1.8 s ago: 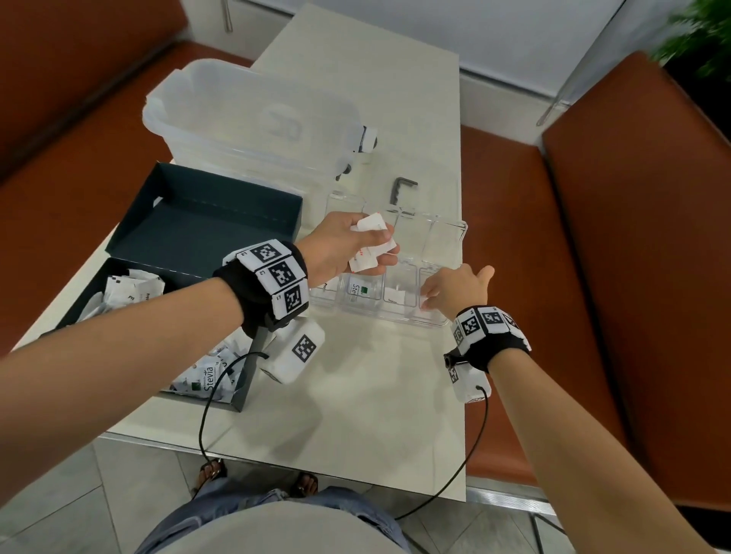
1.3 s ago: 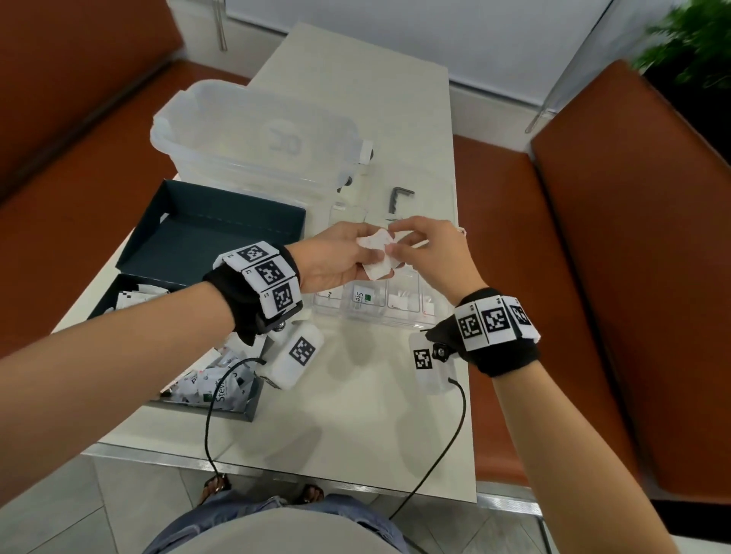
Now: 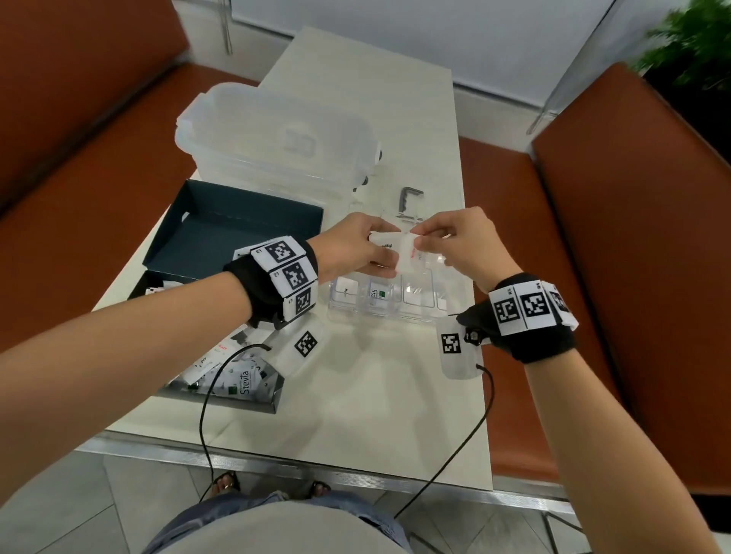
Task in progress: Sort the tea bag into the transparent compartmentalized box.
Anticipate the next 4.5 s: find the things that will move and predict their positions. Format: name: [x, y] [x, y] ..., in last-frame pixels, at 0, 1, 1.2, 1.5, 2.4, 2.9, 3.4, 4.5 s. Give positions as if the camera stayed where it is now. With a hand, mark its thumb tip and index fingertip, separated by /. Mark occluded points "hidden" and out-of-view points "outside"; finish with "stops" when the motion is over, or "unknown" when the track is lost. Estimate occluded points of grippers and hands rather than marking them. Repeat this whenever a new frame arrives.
small bunch of white sachets: [385, 246] [402, 248] [405, 251] [402, 245] [338, 254] [340, 271] [343, 288] [343, 288]
white sachet with red print: [407, 244] [433, 287] [437, 294] [443, 303] hidden hidden hidden hidden
left hand: [398, 260]/[400, 239] [411, 262]/[412, 243] [416, 242]/[415, 243] [391, 249]/[411, 244] [337, 237]/[343, 234] [317, 237]/[323, 233] [294, 241]/[304, 239] [135, 292]/[148, 284]
right hand: [415, 239]/[412, 232] [436, 301]/[437, 293] [432, 303]/[436, 297] [443, 258]/[436, 260] [357, 258]/[350, 259] [343, 282]/[342, 274] [330, 239]/[324, 242] [196, 322]/[218, 325]

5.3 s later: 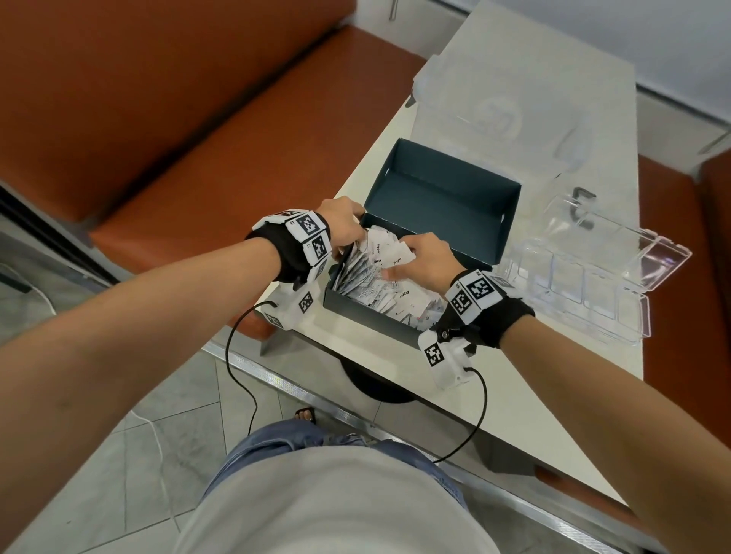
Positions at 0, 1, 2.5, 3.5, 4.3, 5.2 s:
handful of white sachets: [388, 249] [492, 170] [569, 218] [537, 228] [547, 228] [548, 206]
green-logo Stevia sachet: hidden hidden [639, 209] hidden [575, 290] [575, 290]
left hand: [360, 236]/[365, 222] [498, 115]/[530, 157] [609, 225]/[590, 212] [568, 227]/[569, 223] [556, 182]/[571, 221] [575, 207]/[577, 199]
right hand: [377, 272]/[393, 263] [509, 157]/[496, 149] [636, 211]/[629, 208] [545, 289]/[542, 276] [563, 227]/[569, 199] [607, 206]/[603, 198]

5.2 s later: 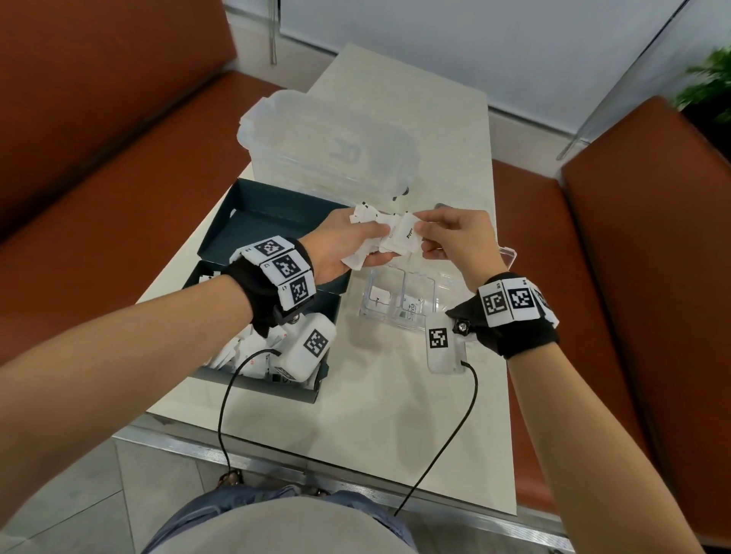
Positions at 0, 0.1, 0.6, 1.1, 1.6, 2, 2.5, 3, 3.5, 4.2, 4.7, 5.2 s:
handful of white sachets: [368, 232] [368, 232] [373, 239] [358, 240] [353, 240] [357, 241] [355, 243] [369, 241] [382, 243] [376, 239] [348, 234] [347, 236]
white sachet with black lettering: [402, 232] [399, 232] [406, 242] [383, 284] [382, 289] [381, 294] [379, 299] [379, 299] [379, 299] [379, 299] hidden hidden
white sachet with black lettering: hidden hidden hidden hidden hidden hidden [371, 238] [417, 231] [412, 256] [403, 253] [381, 289] [379, 294]
left hand: [388, 230]/[393, 221] [388, 229]/[391, 221] [392, 238]/[397, 228] [369, 237]/[371, 229] [366, 235]/[366, 228] [370, 237]/[371, 230] [367, 227]/[372, 231] [390, 244]/[389, 232] [408, 261]/[403, 249] [398, 249]/[394, 244] [371, 240]/[368, 240] [371, 240]/[368, 241]
right hand: [418, 225]/[417, 218] [414, 227]/[415, 221] [414, 236]/[419, 232] [386, 275]/[387, 272] [386, 293]/[382, 286] [393, 293]/[380, 287] [397, 255]/[385, 252] [422, 222]/[419, 209] [410, 244]/[406, 227] [412, 238]/[410, 231] [390, 275]/[382, 276] [376, 298]/[374, 286]

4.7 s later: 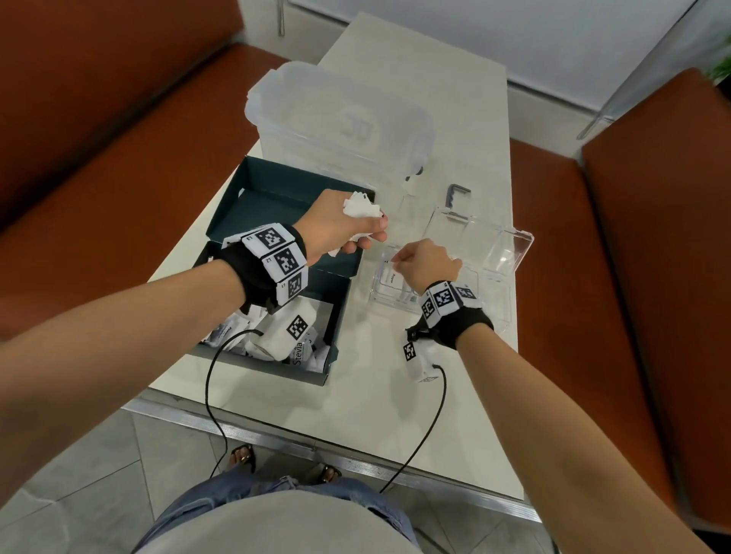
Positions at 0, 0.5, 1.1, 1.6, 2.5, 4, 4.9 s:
handful of white sachets: [360, 216] [359, 218] [372, 233] [388, 225] [423, 238] [439, 231] [437, 236]
white sachet with short dark label: hidden hidden hidden [442, 221] [460, 294] [463, 302] [463, 302]
left hand: [384, 222]/[381, 222] [383, 223]/[380, 223] [383, 183]/[394, 221] [399, 226]/[411, 217] [437, 243]/[438, 232] [449, 224]/[453, 217] [443, 225]/[452, 224]
right hand: [402, 258]/[394, 260] [387, 282]/[385, 269] [383, 222]/[395, 213] [458, 214]/[448, 202] [464, 278]/[453, 281] [494, 241]/[491, 237] [487, 300]/[479, 295]

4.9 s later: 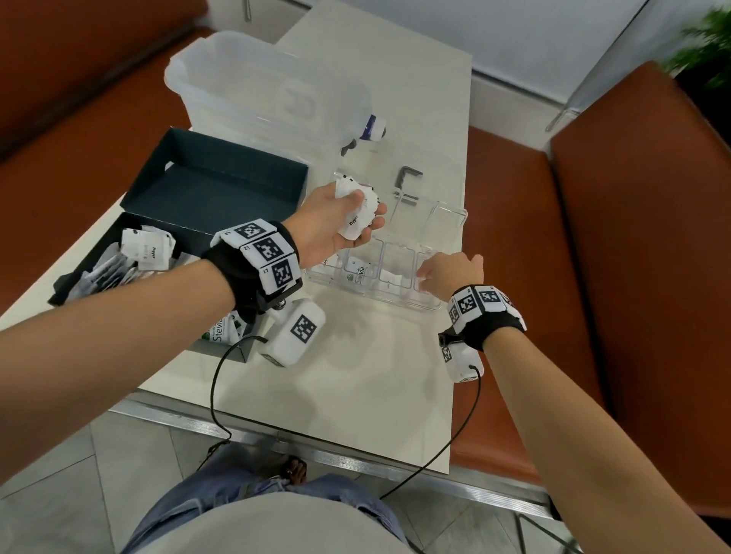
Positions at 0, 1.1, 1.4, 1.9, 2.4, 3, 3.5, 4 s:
handful of white sachets: [358, 206] [348, 175] [342, 183] [343, 187] [310, 181] [300, 180] stops
white sachet with black lettering: hidden [372, 201] [360, 198] [351, 201] [348, 202] [322, 252] [320, 253] [312, 254]
left hand: [362, 194]/[372, 193] [354, 183]/[362, 175] [357, 196]/[361, 188] [360, 202]/[364, 193] [322, 190]/[324, 187] [313, 190]/[314, 184] [311, 190]/[313, 186] [323, 200]/[322, 186]
right hand: [426, 278]/[419, 274] [393, 195]/[394, 187] [384, 188]/[384, 185] [371, 185]/[374, 184] [368, 196]/[362, 187] [339, 237]/[330, 242] [314, 260]/[325, 246] [318, 171]/[325, 161]

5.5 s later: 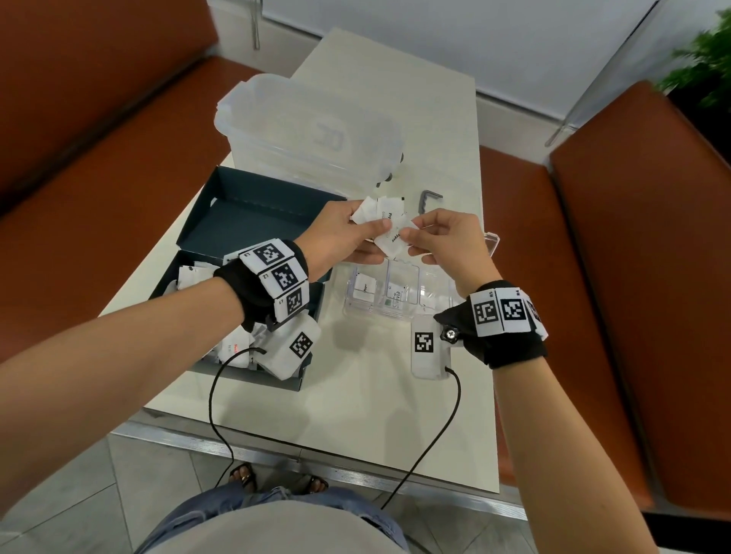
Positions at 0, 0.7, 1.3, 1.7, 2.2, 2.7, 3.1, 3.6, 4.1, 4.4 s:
handful of white sachets: [378, 215] [342, 207] [347, 209] [350, 219] [375, 238] [378, 247] [377, 252] [383, 243] [385, 234] [379, 270]
white sachet with black lettering: [395, 236] [365, 279] [363, 286] [365, 286] [365, 286] [365, 286] [365, 286] [365, 286] [365, 286] hidden
left hand: [391, 222]/[391, 215] [349, 209]/[349, 203] [355, 211]/[354, 204] [362, 225]/[358, 215] [375, 236]/[385, 241] [374, 266]/[373, 253] [383, 261]/[378, 261] [380, 220]/[379, 226] [381, 237]/[379, 230] [356, 230]/[359, 221]
right hand: [400, 230]/[409, 227] [373, 274]/[367, 265] [368, 276]/[362, 273] [388, 215]/[384, 209] [389, 223]/[386, 209] [393, 234]/[390, 221] [382, 244]/[375, 224] [390, 234]/[387, 220] [392, 221]/[393, 214] [380, 257]/[374, 252]

